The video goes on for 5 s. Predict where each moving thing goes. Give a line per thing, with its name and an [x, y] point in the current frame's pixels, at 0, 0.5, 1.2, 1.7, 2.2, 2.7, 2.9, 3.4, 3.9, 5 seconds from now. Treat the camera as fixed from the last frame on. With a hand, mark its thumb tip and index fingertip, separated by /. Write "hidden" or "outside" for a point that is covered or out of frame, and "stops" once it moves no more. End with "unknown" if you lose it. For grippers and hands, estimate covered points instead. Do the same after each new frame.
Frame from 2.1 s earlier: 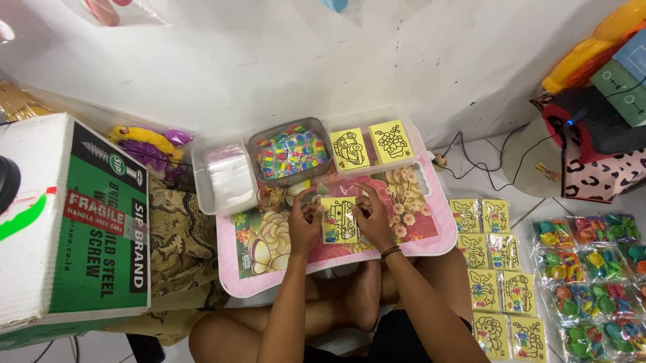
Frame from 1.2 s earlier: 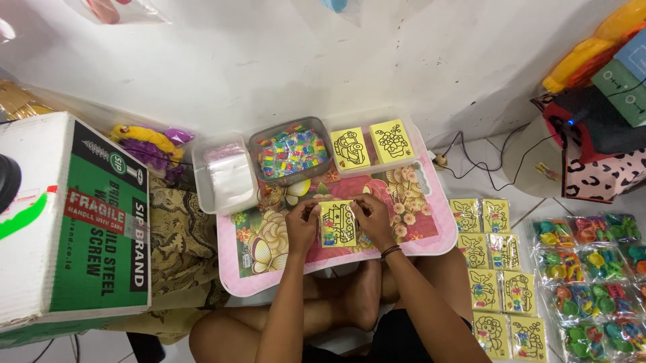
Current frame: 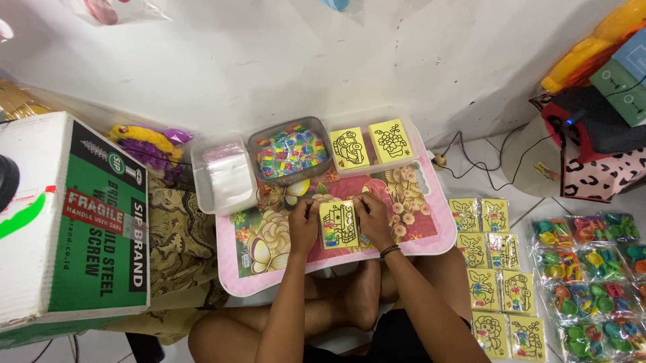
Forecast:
yellow ship picture card in clear plastic bag: [338, 224] [339, 225] [341, 222] [338, 222] [337, 218] [335, 215] [335, 215] [337, 212] [332, 208] [331, 206]
left hand: [314, 201]/[320, 206] [315, 201]/[322, 204] [318, 202]/[324, 207] [314, 201]/[320, 206] [312, 200]/[318, 205] [314, 202]/[310, 197] [312, 205]/[311, 199] [337, 210]/[330, 202] [329, 206]/[327, 188] [329, 206]/[321, 186]
right hand: [355, 198]/[351, 208] [352, 201]/[350, 206] [356, 198]/[352, 206] [355, 199]/[350, 201] [353, 202]/[351, 201] [351, 199]/[349, 198] [350, 199]/[348, 199] [349, 198]/[349, 194] [334, 211]/[330, 194] [333, 210]/[328, 187]

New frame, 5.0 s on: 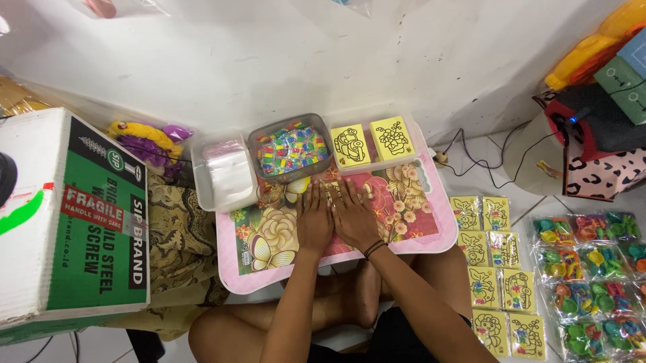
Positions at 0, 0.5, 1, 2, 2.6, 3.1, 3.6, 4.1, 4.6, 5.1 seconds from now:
left hand: [330, 204]/[323, 185] [330, 203]/[321, 183] [330, 202]/[321, 184] [329, 202]/[323, 184] [329, 202]/[321, 184] [333, 204]/[321, 183] [334, 204]/[317, 183] [326, 199]/[311, 182] [322, 204]/[310, 183] [317, 202]/[305, 183]

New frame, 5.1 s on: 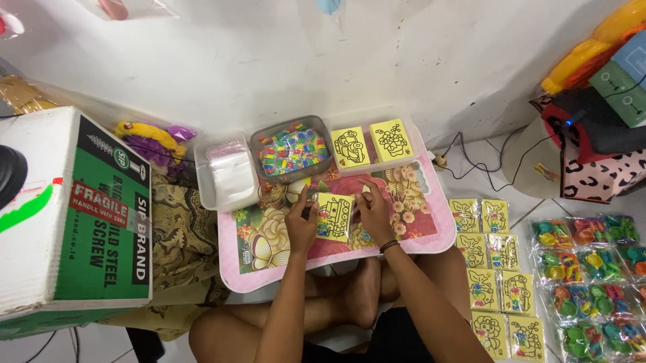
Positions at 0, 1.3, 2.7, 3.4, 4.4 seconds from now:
right hand: [358, 196]/[358, 180] [352, 199]/[354, 183] [353, 199]/[349, 203] [349, 206]/[351, 204] [352, 203]/[356, 182]

